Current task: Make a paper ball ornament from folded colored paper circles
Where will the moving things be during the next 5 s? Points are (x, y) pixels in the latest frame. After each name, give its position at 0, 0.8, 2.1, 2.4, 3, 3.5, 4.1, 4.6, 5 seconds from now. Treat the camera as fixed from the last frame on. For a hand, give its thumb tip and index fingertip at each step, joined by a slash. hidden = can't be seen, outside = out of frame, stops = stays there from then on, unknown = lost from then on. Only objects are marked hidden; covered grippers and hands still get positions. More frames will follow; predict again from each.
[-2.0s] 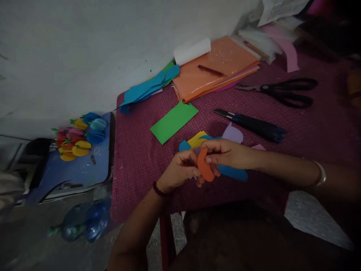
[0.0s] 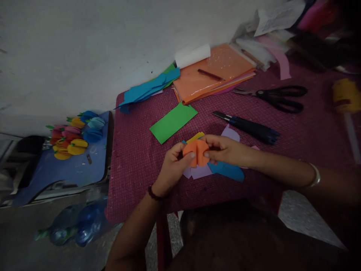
orange paper circle: (196, 153) (197, 145) (197, 144) (204, 149) (204, 157) (205, 156) (242, 171) stops
lilac paper circle: (200, 171) (200, 171) (200, 171) (200, 171) (200, 171) (200, 171) (200, 171) (200, 160) (200, 160)
left hand: (197, 153)/(189, 158) (190, 149)/(180, 156) (192, 152)/(184, 139) (198, 156)/(192, 143) (197, 152)/(193, 156) (194, 151)/(192, 153) (199, 177)/(199, 163) (195, 162)/(191, 164) (192, 157)/(190, 162)
right hand: (200, 157)/(199, 150) (204, 141)/(215, 141) (212, 145)/(212, 144) (202, 152)/(202, 145) (201, 157)/(208, 156) (203, 149)/(210, 145) (229, 151)/(221, 150) (209, 149)/(202, 148) (207, 150)/(198, 152)

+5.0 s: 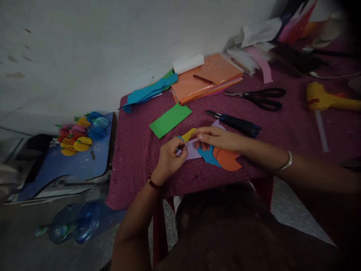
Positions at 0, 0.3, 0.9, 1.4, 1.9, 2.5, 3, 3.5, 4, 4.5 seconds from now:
lilac paper circle: (191, 148) (191, 149) (193, 146) (193, 144) (195, 140) (193, 146) (190, 137) (166, 128) (155, 133) (157, 139)
lilac paper circle: hidden hidden hidden hidden hidden hidden hidden (189, 151) (181, 156) (187, 134)
left hand: (185, 147)/(183, 151) (186, 149)/(185, 152) (185, 151)/(187, 152) (185, 151)/(187, 153) (184, 146)/(184, 136) (188, 143)/(183, 148) (187, 149)/(186, 149) (164, 131)/(161, 132) (153, 133)/(150, 130) (158, 133)/(160, 129)
right hand: (195, 138)/(190, 143) (194, 145)/(187, 141) (193, 144)/(187, 142) (195, 145)/(189, 141) (192, 142)/(194, 144) (193, 143)/(194, 147) (195, 134)/(200, 139) (195, 138)/(192, 137) (185, 161)/(182, 158) (184, 130)/(191, 135)

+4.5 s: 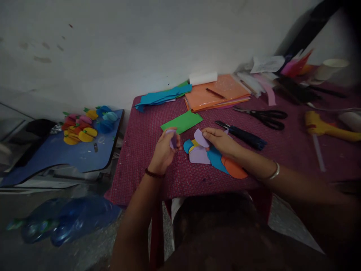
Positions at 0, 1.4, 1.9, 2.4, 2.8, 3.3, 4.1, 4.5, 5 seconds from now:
lilac paper circle: (172, 138) (188, 144) (187, 144) (186, 145) (186, 145) (187, 143) (184, 142) stops
lilac paper circle: (201, 138) (203, 148) (203, 149) (203, 149) (204, 150) (201, 151) (197, 147) stops
left hand: (176, 132)/(176, 130) (200, 148)/(195, 148) (198, 145)/(192, 152) (199, 147)/(194, 155) (200, 146)/(194, 155) (201, 144)/(195, 149) (197, 142)/(190, 146) stops
right hand: (200, 133)/(204, 140) (199, 143)/(200, 150) (197, 144)/(199, 150) (197, 146)/(199, 152) (198, 145)/(200, 152) (196, 144)/(195, 148) (194, 156)/(188, 143) (196, 151)/(190, 146) (196, 155)/(190, 149)

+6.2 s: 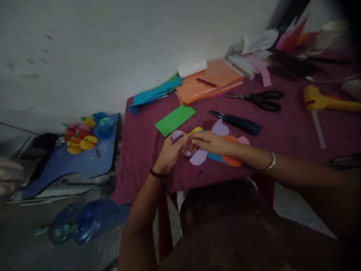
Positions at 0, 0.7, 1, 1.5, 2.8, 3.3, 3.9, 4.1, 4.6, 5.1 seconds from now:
lilac paper circle: (177, 136) (174, 137) (177, 137) (183, 138) (180, 137) (183, 139) (186, 143) (186, 140) (188, 145) (190, 143)
lilac paper circle: (190, 148) (196, 143) (198, 131) (187, 137) (195, 129) (196, 129) (188, 137) (196, 121) (192, 146) (193, 141)
left hand: (189, 136)/(187, 139) (161, 123)/(183, 129) (161, 123)/(187, 130) (171, 125)/(191, 130) (167, 125)/(186, 126) (171, 127)/(191, 131) (175, 129)/(197, 136) (173, 127)/(195, 134) (182, 130)/(200, 138) (196, 151)/(193, 126)
right hand: (189, 142)/(189, 147) (192, 140)/(195, 137) (195, 127)/(204, 129) (188, 135)/(192, 139) (194, 129)/(197, 131) (200, 129)/(198, 127) (203, 133)/(196, 136) (201, 120)/(201, 119) (193, 141)/(193, 141) (193, 133)/(195, 133)

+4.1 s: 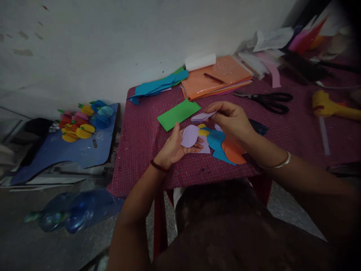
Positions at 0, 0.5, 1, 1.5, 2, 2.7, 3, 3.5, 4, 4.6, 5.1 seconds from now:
lilac paper circle: (190, 136) (191, 141) (194, 139) (194, 140) (195, 138) (191, 143) (194, 166) (200, 165) (213, 126) (205, 124) (206, 126)
lilac paper circle: (202, 117) (195, 143) (196, 138) (202, 120) (199, 131) (195, 143) (195, 166) (201, 164) (214, 126) (206, 124) (207, 126)
lilac paper circle: (204, 147) (204, 147) (204, 147) (204, 147) (204, 147) (204, 147) (204, 147) (204, 147) (204, 147) (208, 140) (204, 140)
left hand: (177, 122)/(199, 130) (186, 125)/(204, 135) (199, 148)/(198, 122) (194, 145)/(196, 128) (195, 137)/(195, 127) (186, 146)/(180, 140) (194, 174)/(195, 161) (198, 170)/(198, 165) (191, 142)/(189, 139) (200, 143)/(201, 145) (198, 148)/(203, 139)
right hand: (208, 116)/(208, 114) (197, 138)/(197, 137) (198, 129)/(200, 129) (207, 115)/(214, 119) (199, 122)/(206, 129) (199, 144)/(202, 145) (203, 166)/(203, 165) (206, 165)/(203, 163) (212, 132)/(220, 133) (205, 126)/(208, 126) (207, 128)/(210, 129)

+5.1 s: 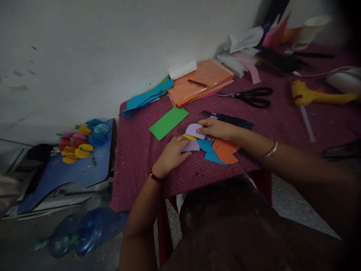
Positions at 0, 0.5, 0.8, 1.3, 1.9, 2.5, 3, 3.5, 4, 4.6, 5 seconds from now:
lilac paper circle: (195, 131) (196, 131) (196, 129) (186, 132) (187, 135) (193, 130) (196, 132) (199, 138) (201, 142) (200, 135) (201, 135)
lilac paper circle: (195, 131) (197, 131) (196, 129) (187, 132) (188, 135) (194, 130) (197, 132) (200, 138) (202, 142) (201, 135) (201, 135)
lilac paper circle: (191, 146) (189, 148) (182, 143) (182, 140) (186, 135) (193, 130) (196, 132) (199, 138) (201, 143) (200, 136) (201, 135)
yellow paper circle: (190, 137) (190, 137) (182, 155) (186, 149) (193, 147) (187, 148) (182, 135) (185, 137) (185, 145) (187, 136) (189, 135)
blue paper circle: hidden hidden hidden hidden (193, 152) (190, 147) (182, 148) (183, 149) (182, 138) (190, 138) (193, 135)
left hand: (190, 153)/(194, 144) (190, 153)/(189, 146) (186, 145)/(183, 145) (184, 136)/(181, 135) (190, 137)/(185, 134) (187, 146)/(186, 132) (177, 135)/(174, 133) (178, 132)/(178, 135) (181, 142)/(182, 141) (187, 136)/(186, 136) (195, 142)/(188, 136)
right hand: (196, 133)/(198, 133) (199, 133)/(201, 135) (198, 131)/(200, 132) (192, 134)/(189, 134) (192, 137)/(191, 140) (196, 131)/(197, 131) (198, 133)/(188, 126) (191, 138)/(198, 138) (193, 146)/(192, 145) (190, 142)/(193, 140) (191, 139)/(195, 139)

